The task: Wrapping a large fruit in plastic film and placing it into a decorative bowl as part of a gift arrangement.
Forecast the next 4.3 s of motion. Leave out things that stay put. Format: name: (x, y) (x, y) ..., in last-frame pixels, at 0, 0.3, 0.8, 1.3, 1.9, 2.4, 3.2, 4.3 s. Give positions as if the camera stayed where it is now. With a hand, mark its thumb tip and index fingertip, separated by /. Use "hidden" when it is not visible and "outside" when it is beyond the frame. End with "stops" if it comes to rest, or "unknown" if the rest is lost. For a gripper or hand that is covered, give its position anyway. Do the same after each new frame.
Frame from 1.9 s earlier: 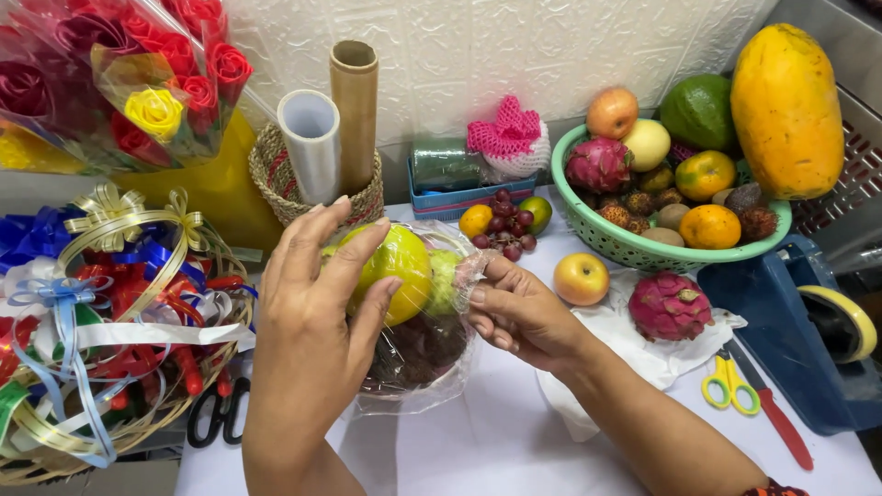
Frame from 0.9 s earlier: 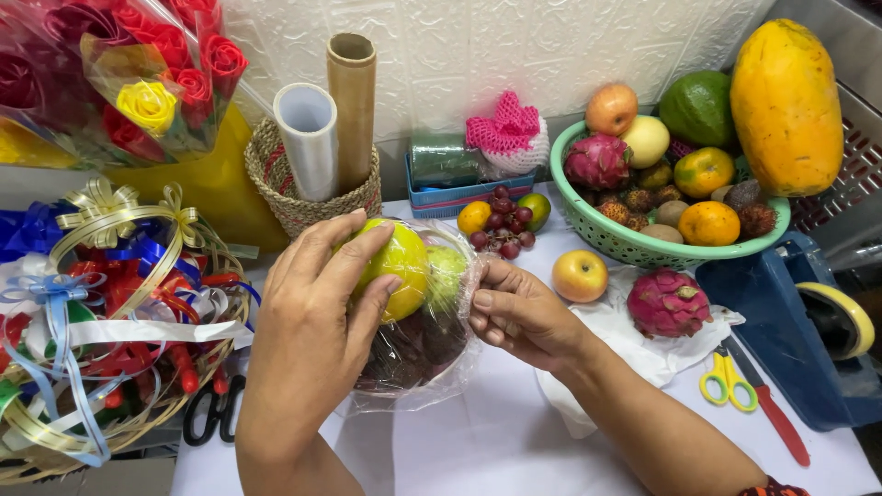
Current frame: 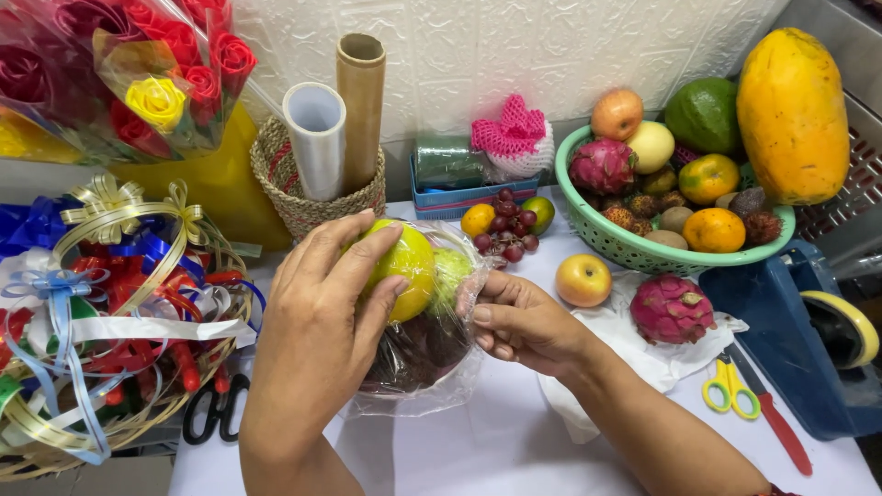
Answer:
left hand: (396, 278)/(396, 226) (394, 280)/(393, 227) (395, 281)/(397, 230) (397, 282)/(395, 229) (425, 284)/(414, 224) (426, 289)/(415, 222) (430, 296)/(419, 214) (420, 285)/(421, 221)
right hand: (474, 312)/(462, 310) (479, 305)/(479, 303) (497, 312)/(501, 311) (502, 296)/(504, 303) (491, 299)/(500, 306) (500, 312)/(510, 320) (506, 312)/(515, 322) (523, 321)/(529, 332)

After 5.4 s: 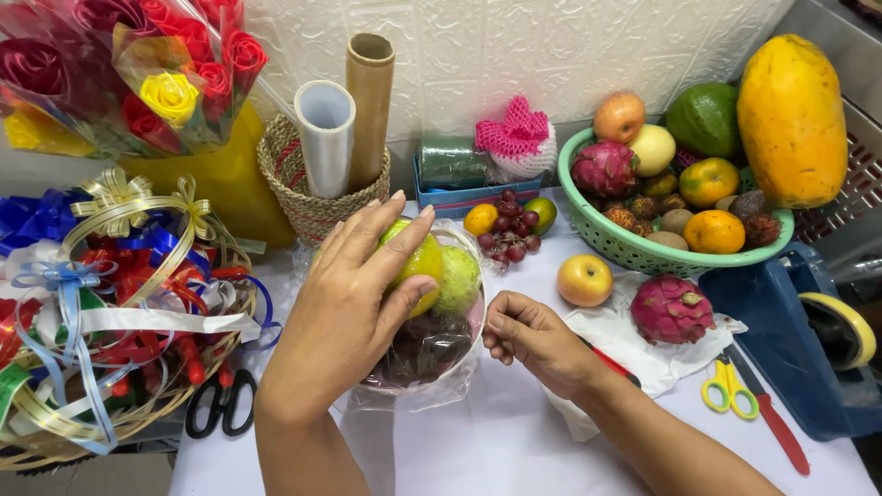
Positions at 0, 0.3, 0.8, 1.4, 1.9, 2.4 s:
left hand: (427, 279)/(432, 213) (427, 281)/(436, 216) (422, 274)/(424, 200) (521, 371)/(532, 329) (498, 351)/(501, 308) (489, 354)/(501, 308)

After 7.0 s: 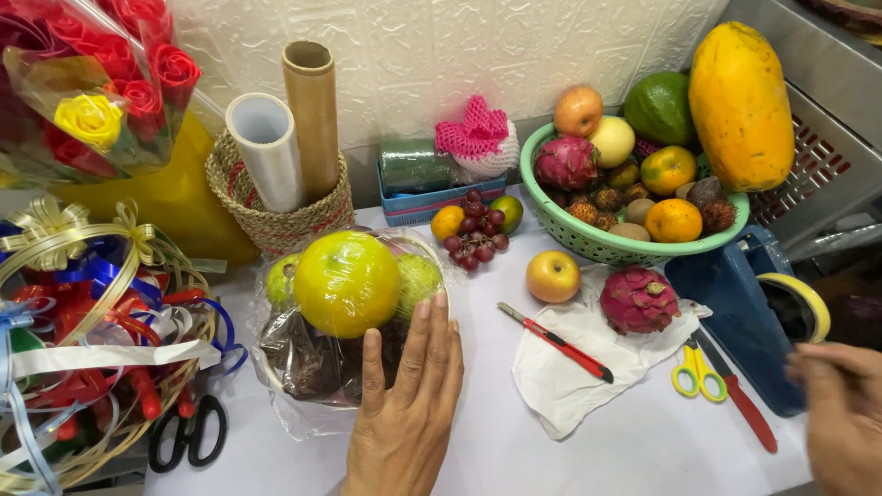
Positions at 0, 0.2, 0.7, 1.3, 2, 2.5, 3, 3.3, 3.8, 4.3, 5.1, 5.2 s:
strip of clear adhesive tape: hidden hidden (468, 294) (449, 286) (444, 277) (442, 275) (440, 276) (439, 279) (442, 277) (443, 276) hidden hidden
left hand: (441, 375)/(454, 325) (446, 379)/(456, 325) (445, 379)/(458, 322) (441, 382)/(457, 319) (442, 381)/(459, 320) (440, 383)/(460, 322) (441, 384)/(458, 321) (443, 386)/(457, 323) (441, 382)/(458, 320) (452, 390)/(462, 329) (448, 382)/(461, 319) (449, 384)/(461, 318)
right hand: (767, 351)/(749, 347) (603, 337)/(584, 318) (483, 319)/(465, 277) (464, 318)/(440, 264) (459, 319)/(433, 235) (460, 319)/(431, 234) (459, 315)/(427, 237) (453, 320)/(422, 241) (452, 321)/(426, 239) (452, 318)/(430, 238) (452, 317)/(437, 243) (452, 316)/(436, 244)

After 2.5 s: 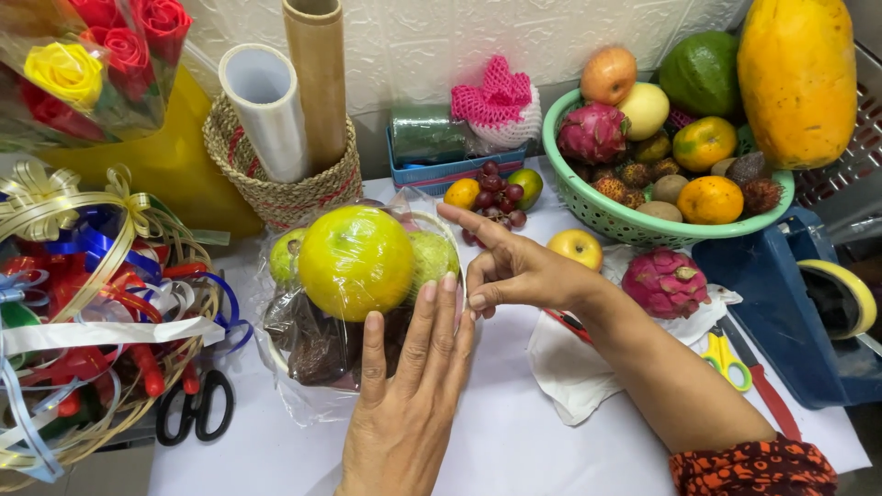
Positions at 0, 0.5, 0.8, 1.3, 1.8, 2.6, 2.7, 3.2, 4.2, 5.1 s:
left hand: (451, 370)/(474, 307) (451, 372)/(472, 306) (454, 373)/(470, 307) (452, 369)/(472, 305) (464, 378)/(475, 314) (460, 370)/(475, 304) (460, 373)/(476, 304) (460, 377)/(474, 307) (448, 373)/(459, 312) (265, 376)/(170, 285)
right hand: (474, 303)/(443, 210) (472, 299)/(439, 213) (465, 304)/(434, 217) (465, 305)/(438, 215) (464, 302)/(442, 214) (464, 300)/(449, 220) (465, 300)/(448, 221) (463, 297)/(449, 229) stops

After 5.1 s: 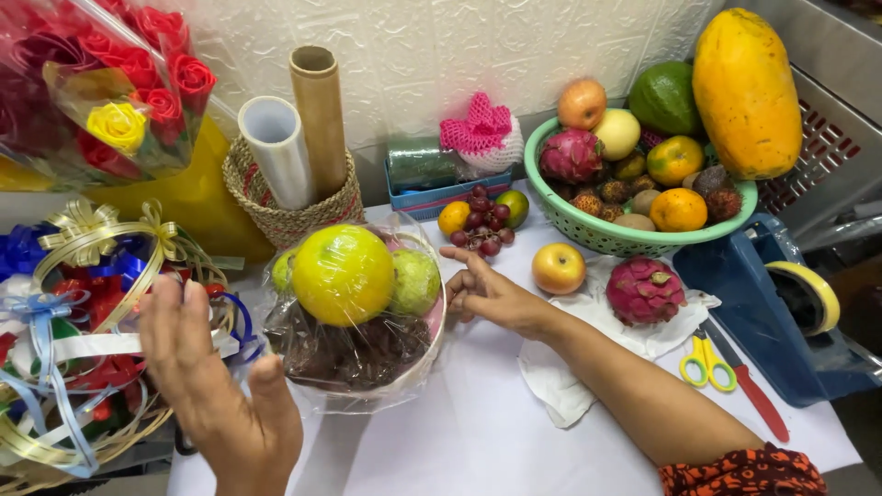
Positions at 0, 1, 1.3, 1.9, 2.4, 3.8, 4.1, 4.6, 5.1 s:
sheet of clear plastic film: (354, 316) (361, 310) (361, 310) (366, 303) (362, 306) (364, 304) stops
left hand: (276, 365)/(201, 292) (318, 352)/(271, 286) (395, 284)/(385, 231) (388, 280)/(382, 222) stops
right hand: (457, 306)/(440, 251) (463, 262)/(457, 255) (451, 264)/(446, 248) (444, 277)/(434, 278) (434, 293)/(433, 287) (439, 278)/(428, 290) (451, 262)/(421, 277) (444, 271)/(444, 277) (453, 258)/(438, 272)

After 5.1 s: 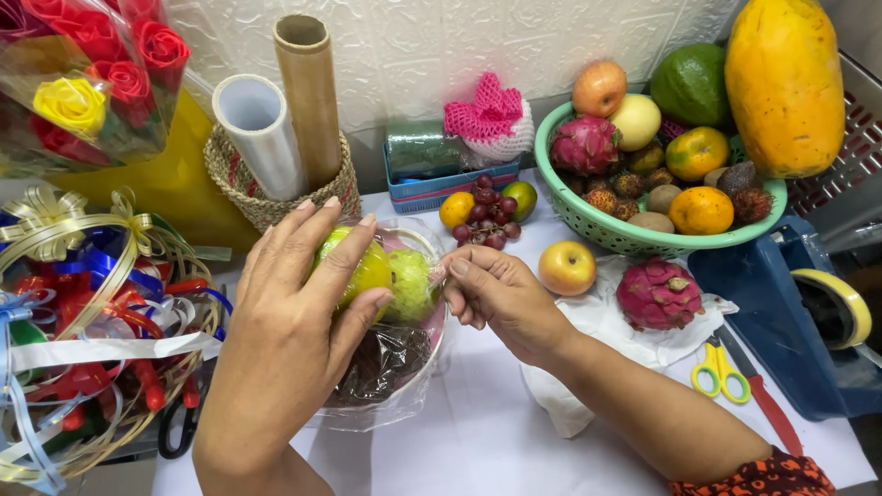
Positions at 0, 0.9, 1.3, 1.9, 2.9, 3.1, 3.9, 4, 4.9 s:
right hand: (455, 263)/(438, 277) (453, 230)/(455, 218) (454, 239)/(460, 220) (452, 261)/(445, 226) (451, 270)/(448, 239) (449, 276)/(449, 233) (436, 288)/(440, 205) (437, 288)/(440, 207) (455, 283)/(459, 256)

